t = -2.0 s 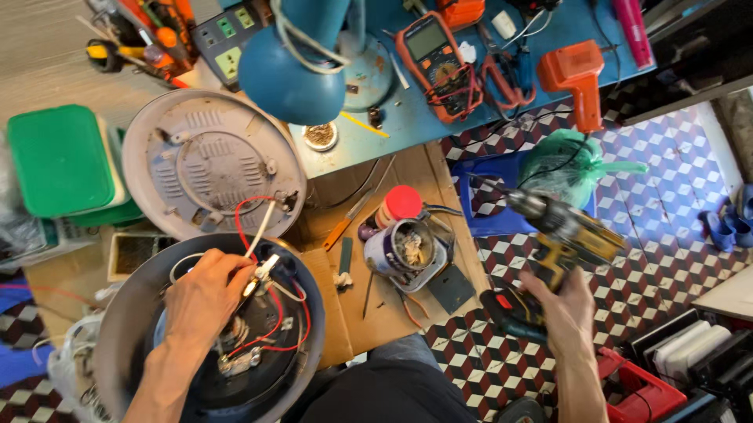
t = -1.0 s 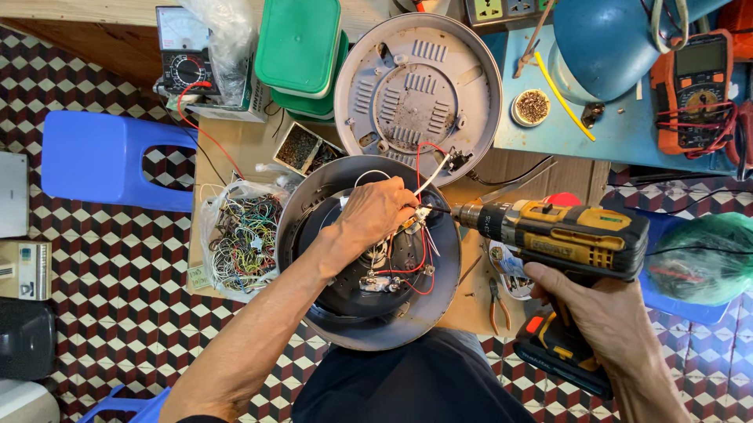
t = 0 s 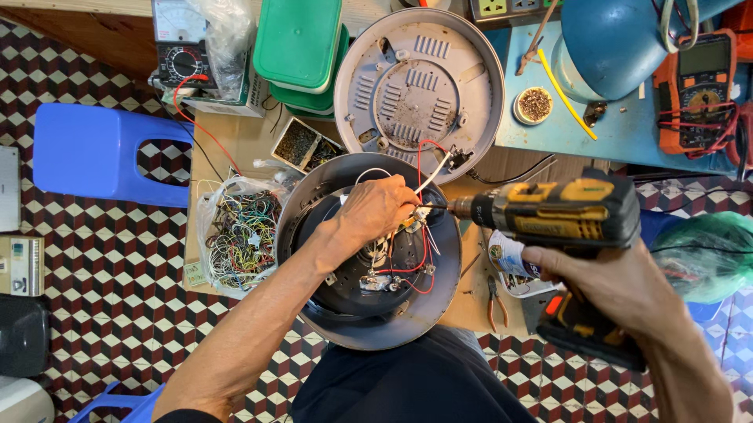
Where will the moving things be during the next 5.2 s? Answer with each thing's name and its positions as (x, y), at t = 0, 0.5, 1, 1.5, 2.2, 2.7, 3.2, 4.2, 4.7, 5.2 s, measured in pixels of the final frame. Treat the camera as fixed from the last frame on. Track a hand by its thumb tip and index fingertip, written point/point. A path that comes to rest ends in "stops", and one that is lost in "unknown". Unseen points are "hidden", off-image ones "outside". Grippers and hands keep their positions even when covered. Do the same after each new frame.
yellow and black cordless drill: (562, 229) (554, 151) (551, 151) (552, 145) (538, 150) (537, 156) (527, 160) (514, 158) (516, 162) (524, 164)
left hand: (411, 207)/(413, 204) (410, 195)/(417, 197) (413, 194)/(420, 196) (415, 194)/(420, 196) (410, 197)/(415, 198) (408, 197)/(413, 197) (403, 199)/(406, 199) (403, 210)/(420, 189) (399, 208)/(407, 199) (400, 201)/(402, 199)
right hand: (532, 256)/(536, 218) (535, 197)/(538, 178) (531, 205)/(529, 179) (527, 194)/(528, 175) (517, 201)/(521, 190) (521, 206)/(522, 185) (508, 202)/(492, 157) (493, 211)/(488, 181) (501, 211)/(494, 178) (502, 223)/(478, 173)

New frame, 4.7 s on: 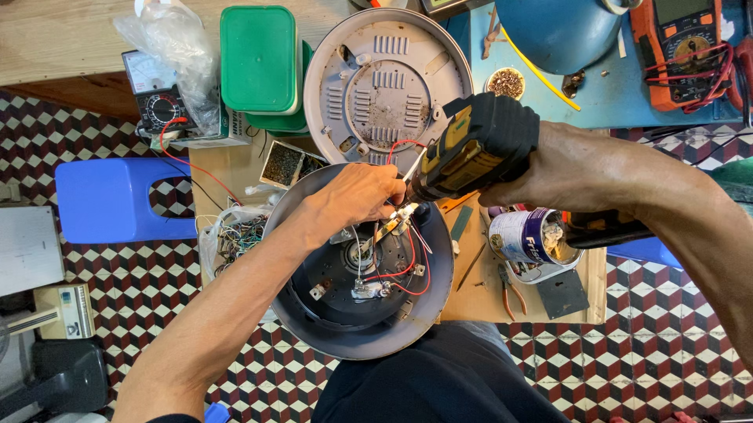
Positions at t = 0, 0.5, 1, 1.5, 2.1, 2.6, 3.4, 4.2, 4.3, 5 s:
yellow and black cordless drill: (485, 153) (489, 154) (498, 151) (489, 154) (493, 166) (502, 168) (499, 177) (479, 159) (479, 157) (553, 241)
left hand: (389, 212)/(394, 202) (389, 205)/(390, 203) (393, 205)/(399, 202) (395, 202)/(400, 202) (393, 209)/(400, 209) (394, 210)/(398, 211) (398, 212)/(402, 208) (401, 213)/(404, 208) (400, 214)/(403, 208) (401, 227)/(397, 222)
right hand: (476, 206)/(467, 172) (476, 219)/(448, 170) (481, 216)/(472, 178) (464, 224)/(439, 171) (492, 224)/(483, 187) (515, 212)/(471, 154) (508, 201)/(460, 151) (487, 216)/(471, 195) (480, 216)/(463, 182) (528, 280)/(536, 254)

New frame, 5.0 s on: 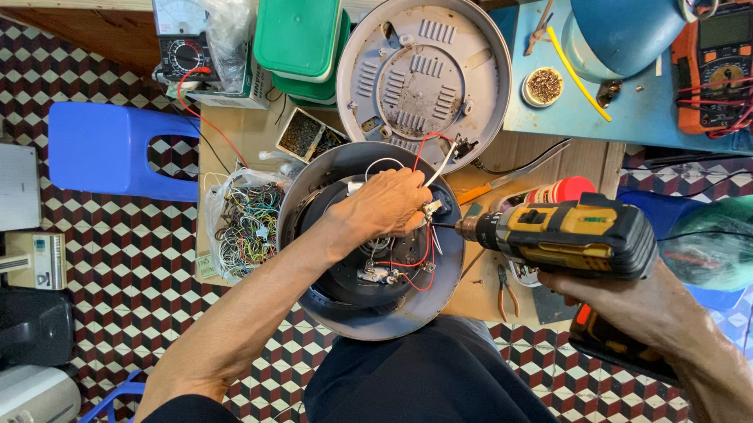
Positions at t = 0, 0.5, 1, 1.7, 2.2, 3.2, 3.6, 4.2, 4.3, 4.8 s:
yellow and black cordless drill: (571, 244) (573, 241) (570, 237) (574, 238) (562, 231) (541, 183) (550, 217) (722, 277) (699, 255) (607, 173)
round dark cooker body with exposed wiring: (371, 241) (371, 241) (371, 240) (372, 241) (371, 239) (363, 235) (359, 226) (351, 239) (358, 239) (377, 234)
left hand: (416, 214)/(413, 208) (421, 232)/(419, 206) (423, 233)/(419, 207) (424, 234)/(420, 207) (424, 234)/(422, 206) (429, 223)/(422, 230) (421, 235)/(418, 239) (427, 243)/(411, 237) (429, 247)/(414, 237) (346, 305)/(327, 289)
right hand: (542, 279)/(550, 256) (544, 273)/(551, 263) (539, 271)/(547, 260) (545, 269)/(552, 259) (560, 239)/(540, 190) (545, 221)/(530, 191) (559, 240)/(479, 185) (678, 280)/(677, 263) (667, 252)/(666, 240) (577, 165)/(566, 172)

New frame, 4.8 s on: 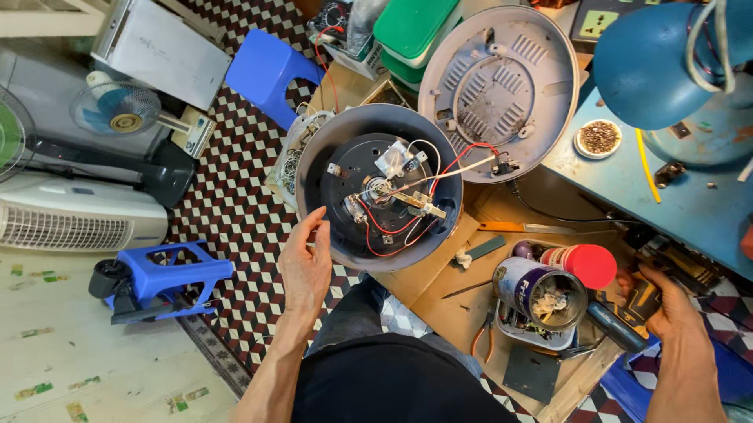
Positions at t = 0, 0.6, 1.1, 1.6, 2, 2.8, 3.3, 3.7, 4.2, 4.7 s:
yellow and black cordless drill: (659, 276) (661, 275) (658, 276) (671, 275) (626, 282) (486, 305) (483, 300) (475, 296) (433, 266) (397, 249)
left hand: (327, 224)/(321, 207) (353, 231)/(347, 214) (362, 231)/(358, 212) (367, 224)/(365, 213) (367, 232)/(365, 211) (379, 230)/(374, 221) (380, 231)/(376, 223) (382, 231)/(376, 225) (381, 232)/(378, 223) (370, 231)/(370, 222)
right hand: (630, 254)/(618, 258) (664, 305)/(681, 302) (628, 271)/(641, 271) (647, 269)/(648, 272) (718, 373)/(731, 373) (446, 322)/(467, 300) (439, 315)/(461, 296) (435, 315)/(455, 289) (444, 305)/(420, 206) (423, 258)/(355, 188)

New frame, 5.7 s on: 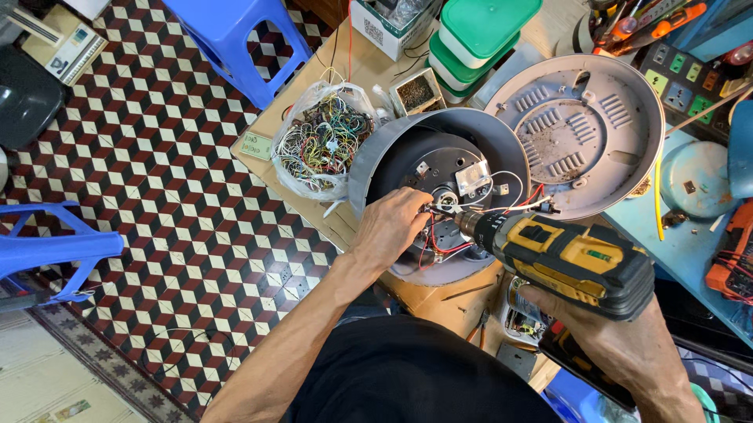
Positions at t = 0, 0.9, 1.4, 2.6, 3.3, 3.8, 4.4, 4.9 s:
yellow and black cordless drill: (567, 268) (543, 256) (570, 276) (662, 366) (632, 283) stops
round dark cooker body with exposed wiring: (440, 196) (440, 194) (440, 197) (435, 199) (442, 198) (442, 198) (449, 200) (463, 201)
left hand: (428, 215)/(428, 200) (426, 212)/(425, 202) (425, 211)/(424, 204) (415, 223)/(439, 189) (370, 241)/(366, 209) (413, 186)/(423, 161) (469, 175)/(478, 166) (468, 99)/(469, 98)
right hand: (523, 296)/(529, 257) (544, 291)/(504, 200) (593, 265)/(517, 197) (624, 344)/(618, 333) (601, 271)/(601, 266) (640, 380)/(650, 375) (494, 287)/(507, 273) (512, 275)/(514, 265)

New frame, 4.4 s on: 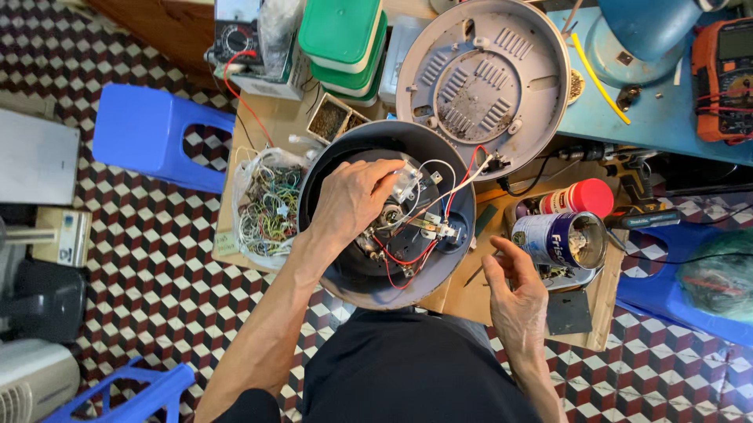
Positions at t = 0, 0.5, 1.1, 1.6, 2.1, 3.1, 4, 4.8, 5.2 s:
round gray-blue vented base cover: (482, 89) (482, 89) (482, 89) (483, 87) (483, 85) (504, 121) (522, 152) (509, 173) (508, 178)
left hand: (396, 179)/(400, 166) (332, 129)/(339, 124) (333, 152)/(331, 120) (305, 161)/(293, 127) (335, 152)/(325, 120) (342, 148)/(331, 123) (341, 145)/(332, 121) (375, 154)/(368, 123) (435, 76)/(449, 88)
right hand: (487, 262)/(494, 241) (498, 240)/(499, 227) (539, 153)/(552, 147) (540, 125)/(541, 123) (540, 144)/(541, 130) (549, 205)/(564, 184) (543, 237)/(565, 226) (533, 249)/(559, 236) (533, 251)/(560, 240)

